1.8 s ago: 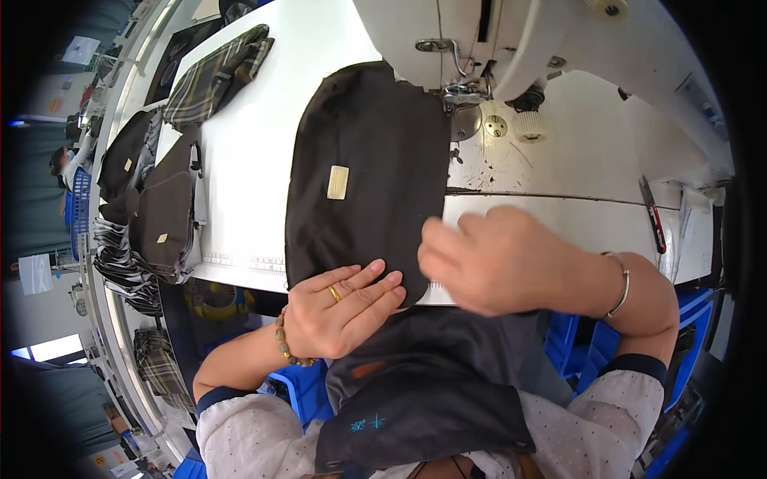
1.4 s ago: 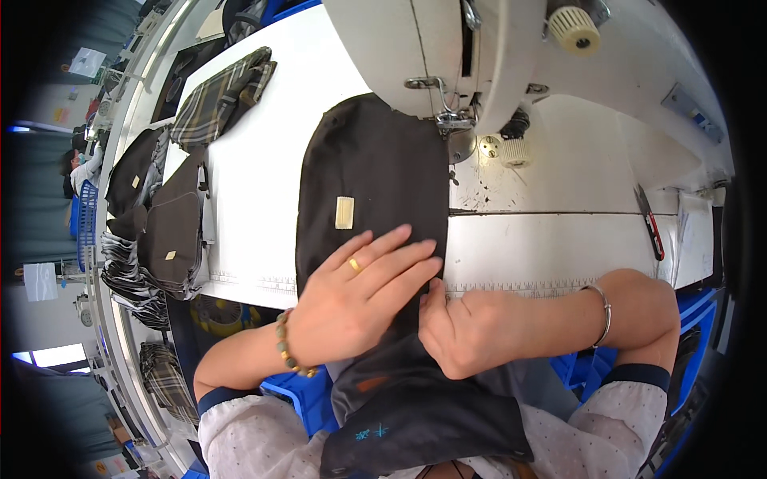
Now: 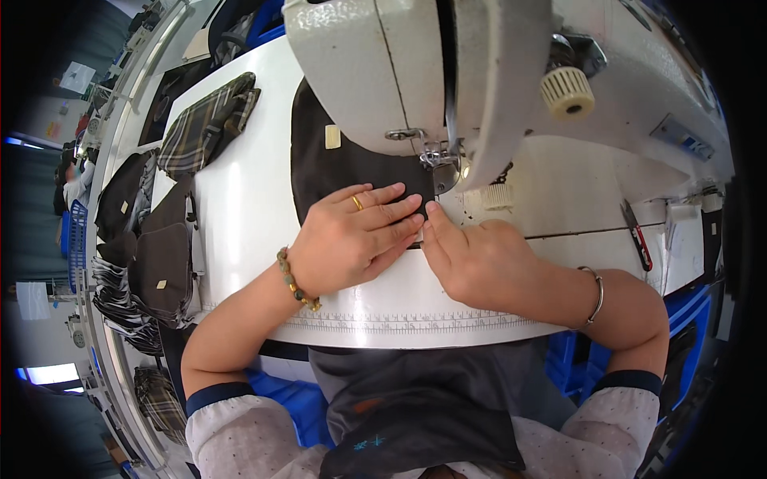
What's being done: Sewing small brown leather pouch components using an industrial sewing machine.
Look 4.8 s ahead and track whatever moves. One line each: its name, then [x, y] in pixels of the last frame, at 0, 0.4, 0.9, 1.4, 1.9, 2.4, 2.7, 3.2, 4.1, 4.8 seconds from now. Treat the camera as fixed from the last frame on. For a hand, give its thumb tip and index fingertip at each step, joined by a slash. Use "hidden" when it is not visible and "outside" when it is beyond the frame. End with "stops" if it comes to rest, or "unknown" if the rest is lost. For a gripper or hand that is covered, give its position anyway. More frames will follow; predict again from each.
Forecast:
dark brown pouch panel with label: [348, 165] [328, 154] [327, 165] [328, 200] [324, 184] [317, 194] [318, 234] [554, 327] [650, 360] hidden
left hand: [402, 235]/[419, 217] [403, 208]/[416, 187] [411, 218]/[419, 185] [419, 256]/[428, 209] [423, 227]/[424, 192] [414, 231]/[419, 203] [383, 278]/[402, 264] [347, 297]/[342, 273] [346, 289]/[345, 264] [214, 125]/[204, 114]
right hand: [449, 251]/[444, 232] [451, 247]/[435, 223] [450, 249]/[440, 227] [442, 277]/[457, 284] [443, 281]/[459, 286] [440, 267]/[456, 262] [448, 264]/[441, 229] [619, 371]/[625, 355] [650, 380]/[655, 377] [597, 287]/[596, 278]

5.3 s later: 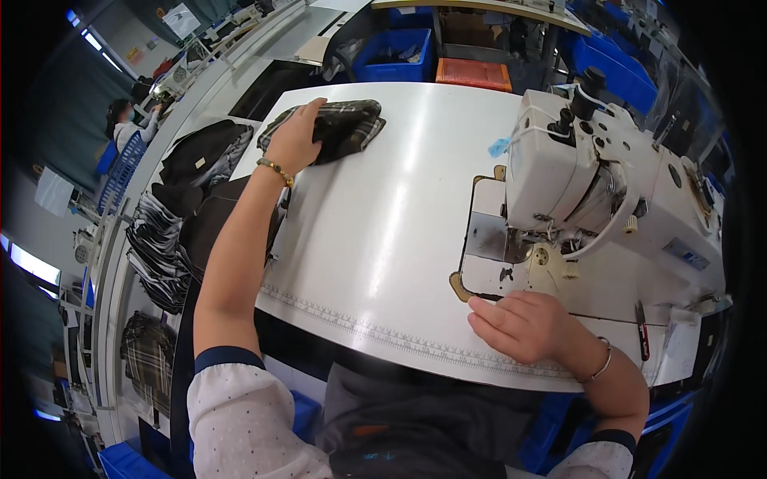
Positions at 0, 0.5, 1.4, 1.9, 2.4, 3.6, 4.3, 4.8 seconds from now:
plaid fabric panel: [328, 125] [323, 121] [315, 121] [346, 176] [417, 286] hidden [460, 279] [447, 267]
dark brown pouch panel with label: [210, 228] [210, 228] [210, 228] [210, 228] [210, 228] [436, 319] [417, 350] [408, 339]
left hand: [321, 133]/[322, 106] [360, 143]/[354, 134] [288, 103]/[289, 112] [398, 210]/[388, 211] [298, 216]/[314, 204] [461, 244]/[446, 246] [448, 323]/[439, 302] [392, 322]/[369, 314]
right hand: [490, 323]/[480, 316] [489, 320]/[482, 315] [488, 318]/[481, 313] [487, 312]/[493, 305] [497, 296]/[503, 290] [480, 320]/[475, 297] [480, 327]/[473, 324] [480, 327]/[478, 318]

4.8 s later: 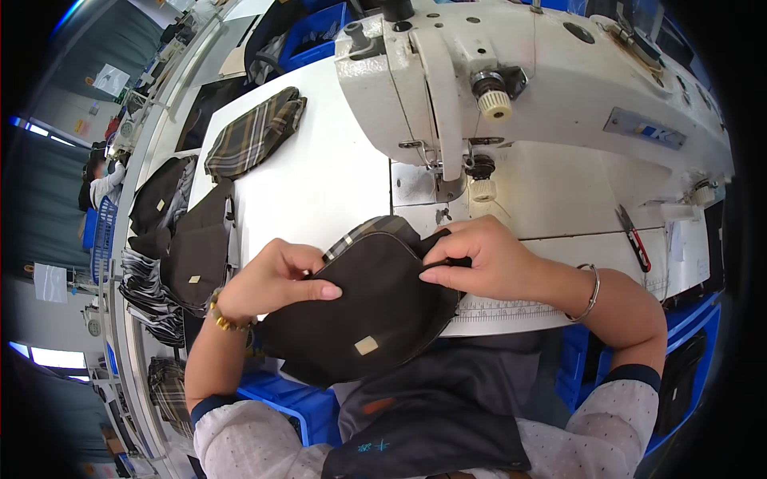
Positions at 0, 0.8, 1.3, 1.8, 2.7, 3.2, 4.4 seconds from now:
dark brown pouch panel with label: [360, 309] [388, 304] [398, 312] [405, 305] [405, 302] [407, 303] [387, 288]
left hand: [338, 297]/[317, 294] [412, 249]/[385, 247] [425, 262]/[417, 251] [423, 265]/[411, 258] [427, 264]/[428, 259] [425, 271]/[422, 258] [396, 230]/[389, 228]
right hand: [428, 280]/[427, 270] [445, 250]/[458, 247] [444, 262]/[457, 258] [450, 260]/[463, 256] [450, 255]/[459, 250] [448, 256]/[458, 253] [443, 263]/[458, 263]

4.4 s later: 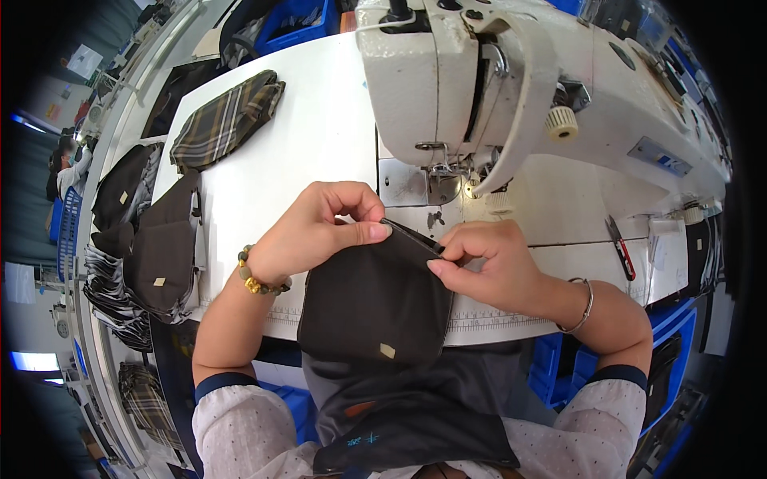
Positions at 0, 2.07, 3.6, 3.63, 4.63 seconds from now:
plaid fabric panel: hidden hidden [410, 220] [410, 220] [257, 234]
dark brown pouch panel with label: [375, 296] [347, 237] [306, 197] stops
left hand: [385, 232]/[378, 231] [424, 148]/[437, 121] [404, 204]/[413, 188] [404, 204]/[413, 188] [402, 214]/[414, 202]
right hand: [436, 269]/[450, 269] [447, 222]/[427, 199] [444, 256]/[416, 228] [444, 256]/[415, 228] [448, 252]/[424, 223]

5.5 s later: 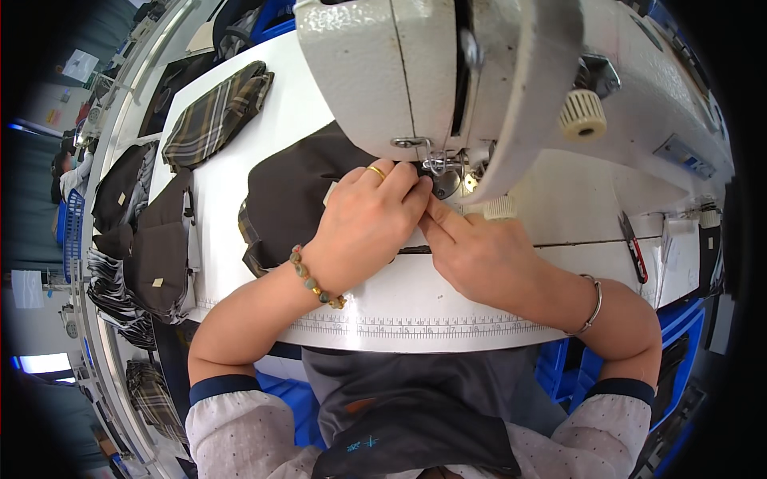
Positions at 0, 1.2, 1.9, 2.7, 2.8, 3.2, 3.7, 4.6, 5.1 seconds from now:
plaid fabric panel: [248, 234] [372, 323] [389, 330] [378, 348] [380, 348] [390, 318] hidden hidden hidden
dark brown pouch panel with label: [302, 194] [340, 238] [349, 245] [360, 224] [362, 224] [359, 202] [363, 218] [343, 173] [355, 176]
left hand: [407, 209]/[418, 182] [391, 228]/[410, 213] [396, 228]/[413, 209] [393, 294]/[420, 239] [394, 295]/[422, 241] [402, 264]/[417, 215] [399, 298]/[419, 254] [411, 234]/[421, 195] [397, 248]/[409, 233]
right hand: [448, 245]/[430, 220] [419, 281]/[413, 233] [418, 304]/[419, 235] [440, 297]/[430, 273] [442, 299]/[431, 274] [438, 283]/[433, 256] [439, 308]/[431, 283] [441, 268]/[438, 246] [439, 272]/[440, 255]

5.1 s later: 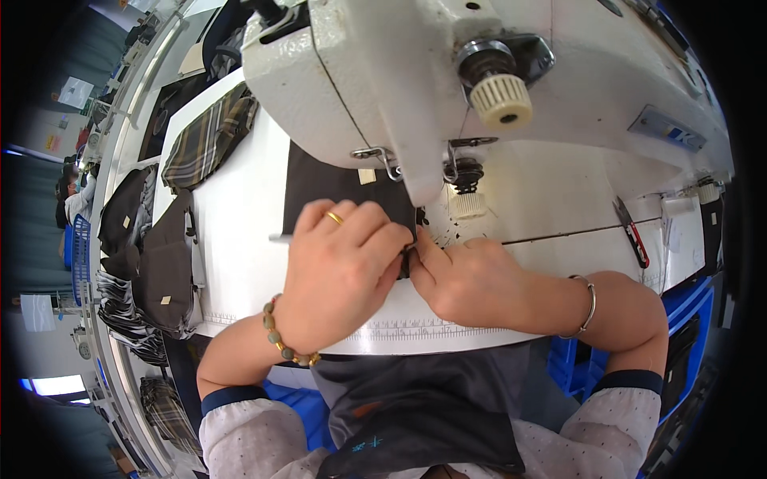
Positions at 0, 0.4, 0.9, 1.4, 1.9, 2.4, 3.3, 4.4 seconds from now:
dark brown pouch panel with label: [342, 186] [344, 198] [318, 171] [320, 167] [314, 170] [316, 174] [307, 158] [295, 170]
left hand: [387, 252]/[396, 237] [394, 276]/[418, 244] [393, 233]/[404, 208] [395, 220]/[402, 201] [389, 231]/[398, 213] [392, 237]/[401, 218] [390, 211]/[400, 195] [375, 218]/[402, 190]
right hand: [432, 273]/[432, 256] [435, 298]/[431, 277] [430, 258]/[421, 239] [435, 253]/[421, 228] [437, 272]/[422, 247] [436, 270]/[417, 248] [430, 261]/[411, 234] [434, 253]/[410, 231]

